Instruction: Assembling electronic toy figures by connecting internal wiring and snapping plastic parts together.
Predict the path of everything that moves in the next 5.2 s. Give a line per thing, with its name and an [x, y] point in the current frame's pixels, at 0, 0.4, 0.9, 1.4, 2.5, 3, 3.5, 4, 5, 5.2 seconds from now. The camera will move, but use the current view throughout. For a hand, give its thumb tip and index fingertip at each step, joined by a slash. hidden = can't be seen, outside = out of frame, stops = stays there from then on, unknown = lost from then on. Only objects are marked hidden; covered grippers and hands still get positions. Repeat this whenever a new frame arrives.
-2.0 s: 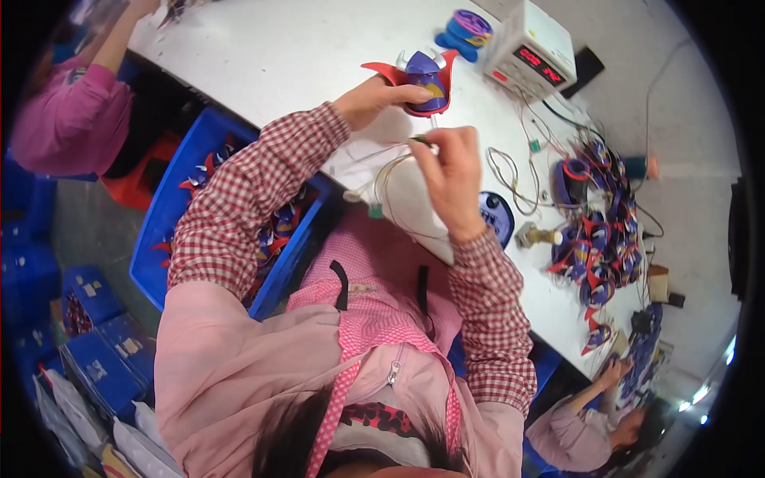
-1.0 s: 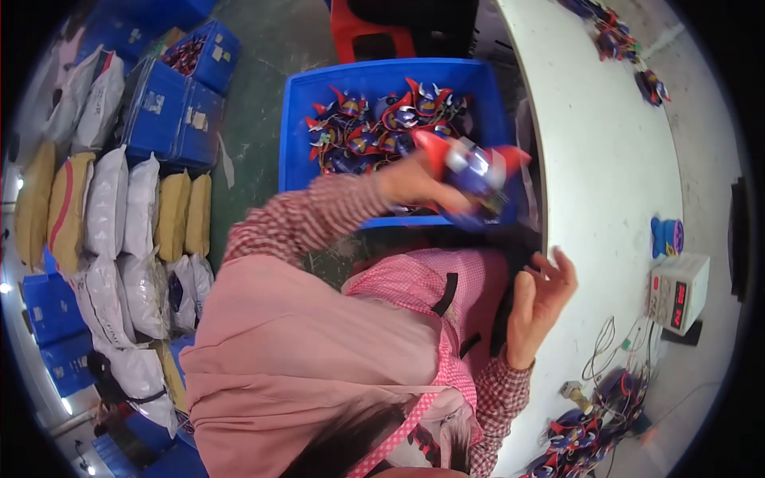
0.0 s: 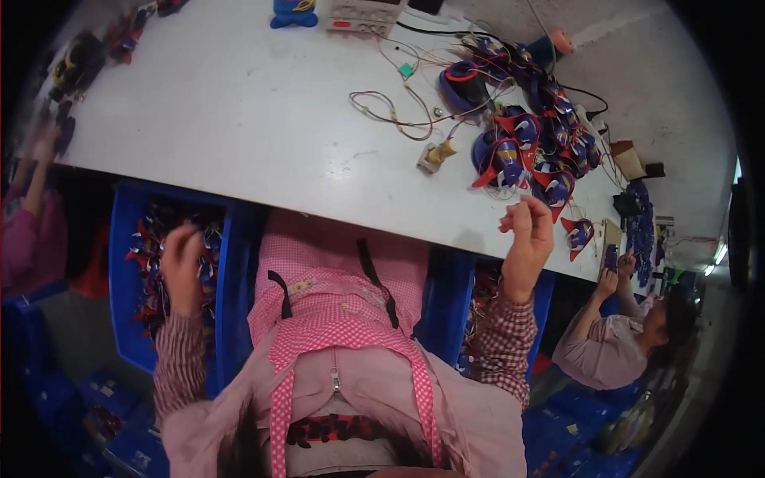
purple horned toy head with red collar: [464, 85] [465, 86] [471, 85] [477, 88] outside [201, 57] [217, 87] [189, 101] stops
round blue toy base: [454, 102] [454, 102] [454, 102] [453, 100] [572, 72] [421, 171] [381, 179] [370, 171] [373, 166] [374, 165]
wired battery test plug with handle: [435, 157] [435, 157] [435, 157] [435, 157] [435, 157] [435, 157] [435, 157] [435, 157] [386, 157] [383, 162]
wire harness with small circuit boards: hidden hidden hidden hidden hidden [249, 118] [269, 100] stops
left hand: [196, 237]/[195, 229] [453, 76]/[454, 73] [445, 97]/[461, 92] [462, 90]/[496, 78] outside [211, 84]/[214, 48] [225, 109]/[194, 97] [232, 132]/[217, 117] [355, 142]/[351, 132] [356, 144]/[352, 133]
right hand: [521, 207]/[520, 198] [525, 116]/[524, 110] [483, 112]/[482, 105] [454, 115]/[456, 103] [588, 113]/[598, 102] [411, 209]/[423, 205] [361, 199]/[368, 194] [407, 187]/[395, 171] [382, 162]/[391, 149] [377, 167]/[385, 153]

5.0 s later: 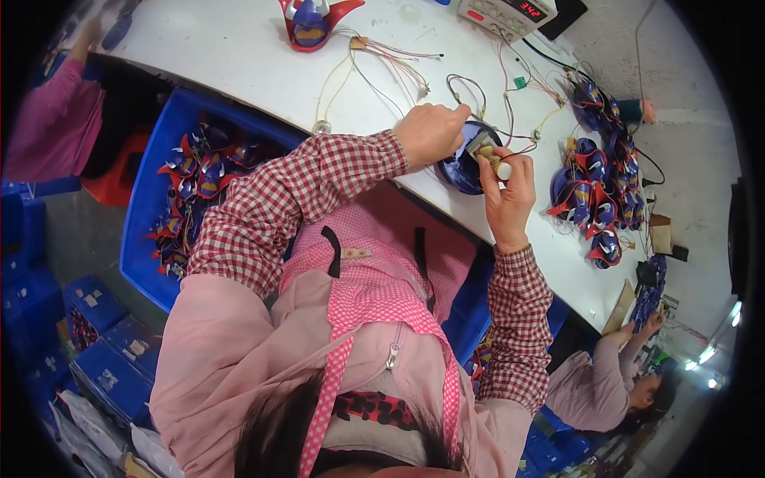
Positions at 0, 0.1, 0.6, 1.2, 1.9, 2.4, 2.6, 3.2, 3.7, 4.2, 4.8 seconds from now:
wire harness with small circuit boards: [373, 54] [373, 54] [373, 54] [373, 54] [366, 59] [369, 68] [372, 71] [373, 73] [380, 71] [386, 70] [378, 77]
left hand: [458, 130]/[457, 119] [458, 132]/[458, 120] [459, 133]/[456, 123] [457, 141]/[452, 127] [336, 136]/[330, 118] [326, 134]/[322, 118] [320, 137]/[317, 125] [329, 144]/[331, 138] [335, 141]/[335, 132] [351, 138]/[347, 125] [369, 125]/[365, 112]
right hand: [485, 160]/[497, 152] [480, 163]/[492, 154] [476, 166]/[487, 161] [477, 156]/[487, 148] [370, 44]/[377, 34] [369, 56]/[382, 58] [370, 56]/[383, 61] [371, 50]/[383, 60] [442, 106]/[436, 102] [433, 110]/[434, 107] [417, 114]/[422, 105]

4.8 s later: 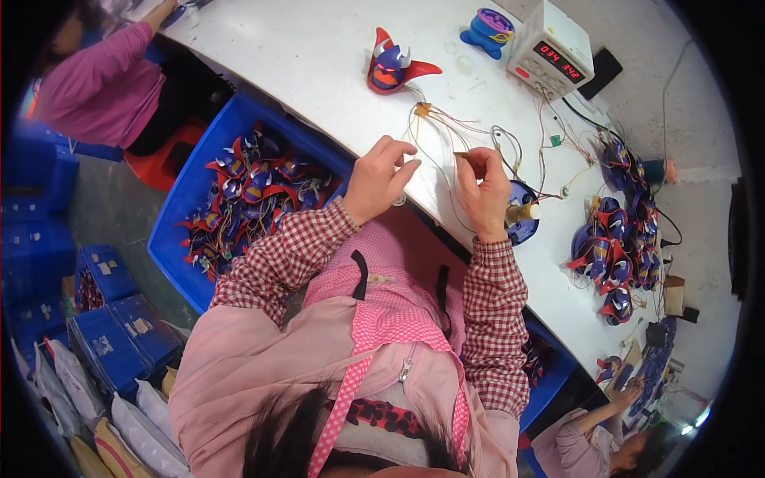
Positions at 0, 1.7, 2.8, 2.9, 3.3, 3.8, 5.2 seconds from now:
purple horned toy head with red collar: [390, 68] [390, 68] [390, 68] [390, 68] [390, 68] [390, 68] [508, 169]
wired battery test plug with handle: [519, 213] [519, 213] [519, 213] [519, 213] [525, 207] [564, 224] [564, 237]
wire harness with small circuit boards: [432, 121] [427, 122] [424, 121] [424, 121] [424, 121] [424, 121] [501, 226]
left hand: [419, 164]/[417, 151] [446, 151]/[449, 151] [448, 160]/[448, 139] [467, 184]/[472, 145] [491, 243]/[517, 177] [501, 237]/[525, 176] [510, 187]/[505, 161]
right hand: [463, 160]/[468, 152] [450, 165]/[456, 161] [465, 228]/[480, 218] [502, 244]/[523, 234] [513, 202]/[523, 197] [568, 209]/[571, 216] [527, 202]/[534, 201]

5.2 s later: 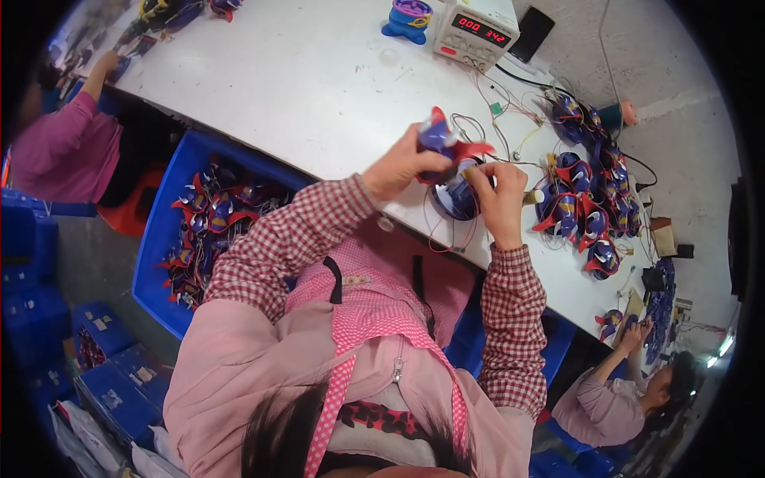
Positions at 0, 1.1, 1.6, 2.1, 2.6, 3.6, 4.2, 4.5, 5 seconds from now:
purple horned toy head with red collar: [440, 143] [187, 169] [211, 170] hidden hidden hidden hidden hidden hidden
purple horned toy head with red collar: [562, 214] [562, 214] [562, 214] [562, 214] [551, 214] [553, 217] [337, 230] [333, 125] [339, 75]
round blue toy base: [546, 202] [546, 202] [546, 202] [546, 202] [559, 238] [576, 316] [526, 272] [477, 217] [455, 183]
wire harness with small circuit boards: hidden hidden hidden hidden hidden [576, 269] [405, 284] [370, 204] [353, 133]
left hand: [447, 161]/[442, 138] [202, 168]/[191, 161] [211, 182]/[191, 171] [494, 218]/[516, 208] [530, 195]/[566, 204] [546, 262]/[554, 228] [368, 295]/[369, 194] [347, 170]/[326, 113] [357, 102]/[316, 75]
right hand: [475, 172]/[483, 170] [331, 230]/[331, 221] [404, 260]/[410, 244] [579, 251]/[575, 248] [580, 209]/[577, 208] [587, 295]/[585, 286] [556, 262]/[551, 253] [505, 220]/[499, 214] [478, 189]/[475, 187]

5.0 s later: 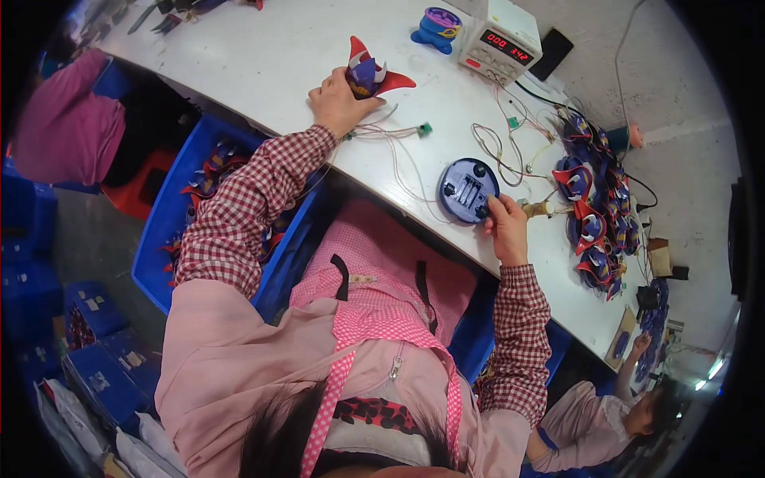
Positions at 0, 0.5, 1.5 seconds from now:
wired battery test plug with handle: [533, 209] [533, 211] [478, 193]
left hand: [383, 103]/[344, 72] [389, 118]/[373, 91] [463, 165]/[454, 166]
right hand: [491, 198]/[487, 196] [538, 201]/[547, 199] [470, 200]/[480, 190]

